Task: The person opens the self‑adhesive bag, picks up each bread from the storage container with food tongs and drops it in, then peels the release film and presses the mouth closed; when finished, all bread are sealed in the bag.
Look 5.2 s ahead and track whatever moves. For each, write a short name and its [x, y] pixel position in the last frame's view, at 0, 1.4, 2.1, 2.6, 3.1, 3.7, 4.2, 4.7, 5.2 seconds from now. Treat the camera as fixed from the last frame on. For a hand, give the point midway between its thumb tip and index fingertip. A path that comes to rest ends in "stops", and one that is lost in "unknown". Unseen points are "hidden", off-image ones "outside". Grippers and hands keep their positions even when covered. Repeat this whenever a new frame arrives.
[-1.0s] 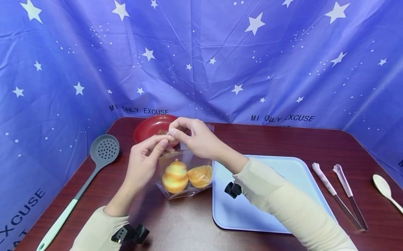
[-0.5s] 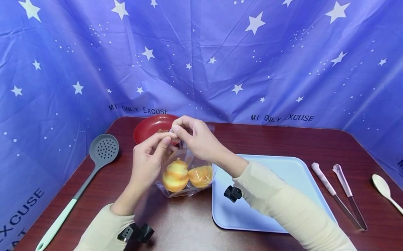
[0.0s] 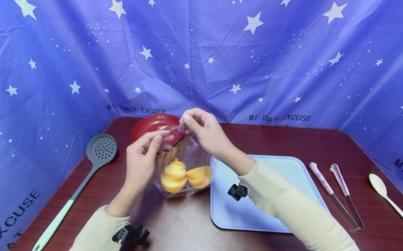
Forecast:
clear plastic bag with two bread rolls: [183, 166] [179, 155] [184, 153] [179, 152] stops
thin clear release film strip: [183, 128] [242, 110] [266, 110] [279, 126] [265, 133] [240, 164] [209, 202] [211, 218] [211, 218]
left hand: [167, 135] [143, 130] [150, 131] [146, 132] [148, 131] stops
right hand: [184, 119] [283, 88] [316, 89] [314, 97] [268, 110] [190, 174] [192, 224] [200, 208] [218, 132]

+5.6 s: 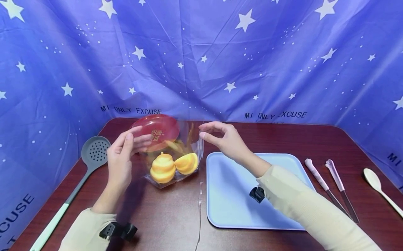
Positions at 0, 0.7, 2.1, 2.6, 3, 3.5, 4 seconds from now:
clear plastic bag with two bread rolls: [174, 152] [171, 145] [176, 158] [177, 159] stops
left hand: [139, 132] [137, 135] [145, 136] [145, 135] [142, 135] [142, 138] [138, 143]
right hand: [203, 132] [212, 127] [218, 142] stops

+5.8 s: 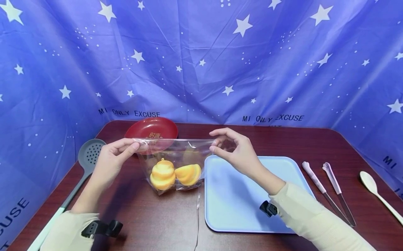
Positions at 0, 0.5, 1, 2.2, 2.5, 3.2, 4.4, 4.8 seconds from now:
left hand: [141, 145] [143, 145] [143, 142] [144, 144] [146, 144] [150, 144] stops
right hand: [213, 141] [179, 141] [149, 148] [151, 154] [161, 156] [185, 160] [218, 163] [221, 160]

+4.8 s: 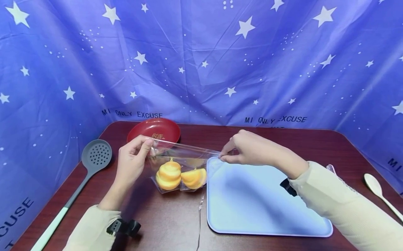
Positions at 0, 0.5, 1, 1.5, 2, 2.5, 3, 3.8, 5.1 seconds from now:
clear plastic bag with two bread rolls: [181, 167] [181, 167] [182, 167] [178, 163] [172, 183] [170, 203] [171, 188] [171, 186] [168, 199]
left hand: [155, 144] [153, 145] [154, 149] [144, 146] [131, 165] [125, 183] [143, 159] [148, 155] [155, 176]
right hand: [223, 162] [224, 158] [224, 156] [222, 154] [221, 169] [222, 196] [212, 171] [198, 178] [193, 188]

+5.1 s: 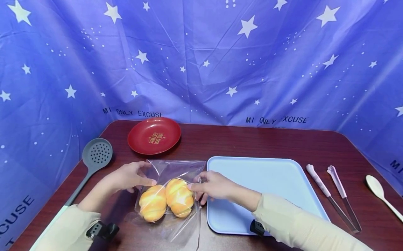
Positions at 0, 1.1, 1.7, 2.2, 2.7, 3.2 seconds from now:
left hand: [156, 175] [137, 188] [135, 221] [124, 238] [132, 206] [144, 197]
right hand: [193, 188] [202, 221] [177, 198] [176, 196] [174, 199] [173, 204]

